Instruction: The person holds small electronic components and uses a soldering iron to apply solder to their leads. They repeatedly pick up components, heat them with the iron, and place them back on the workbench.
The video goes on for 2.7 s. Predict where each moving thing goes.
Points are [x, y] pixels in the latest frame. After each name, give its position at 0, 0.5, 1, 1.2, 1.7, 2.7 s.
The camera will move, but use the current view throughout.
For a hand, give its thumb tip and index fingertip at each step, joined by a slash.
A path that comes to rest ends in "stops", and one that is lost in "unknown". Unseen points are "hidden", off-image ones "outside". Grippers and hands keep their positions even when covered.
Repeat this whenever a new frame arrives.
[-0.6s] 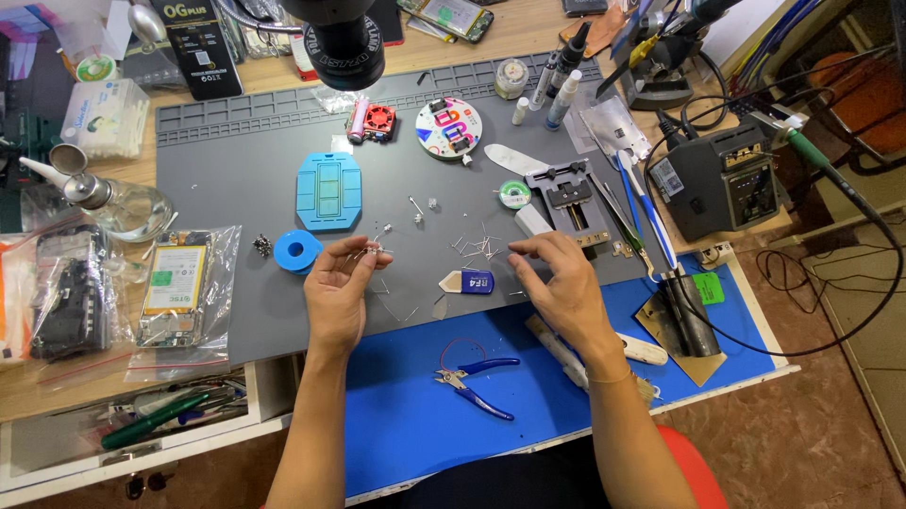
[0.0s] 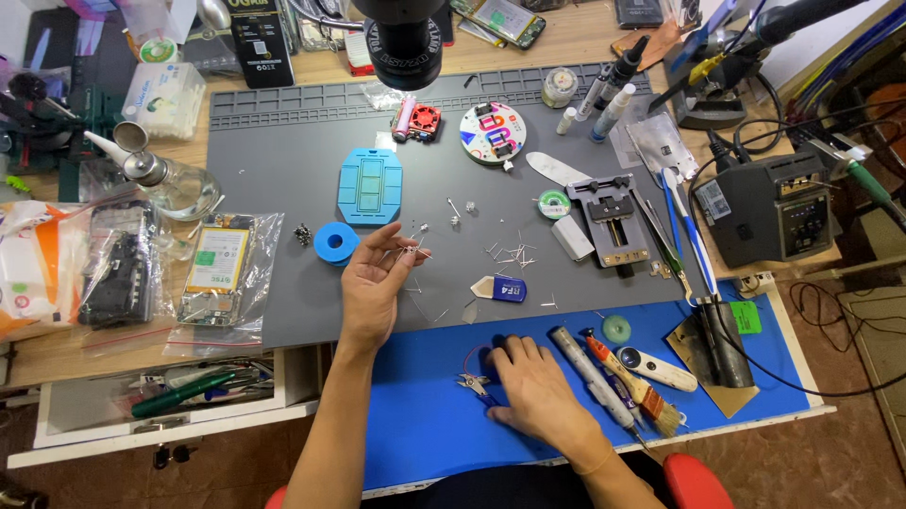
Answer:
blue-handled flush cutters: [486, 389] [482, 387] [472, 377] [467, 366] [463, 374] [462, 401]
small electronic component with wire leads: [416, 247] [415, 249] [413, 251] [413, 252] [418, 254] [431, 258]
left hand: [411, 256]/[400, 226] [412, 258]/[405, 234] [414, 259]/[405, 226] [411, 258]/[404, 229] [415, 258]/[405, 227] [432, 266]/[428, 250]
right hand: [491, 417]/[495, 361] [491, 415]/[489, 370] [476, 411]/[476, 367] [475, 399]/[470, 356] [468, 405]/[463, 366] [448, 270]/[454, 249]

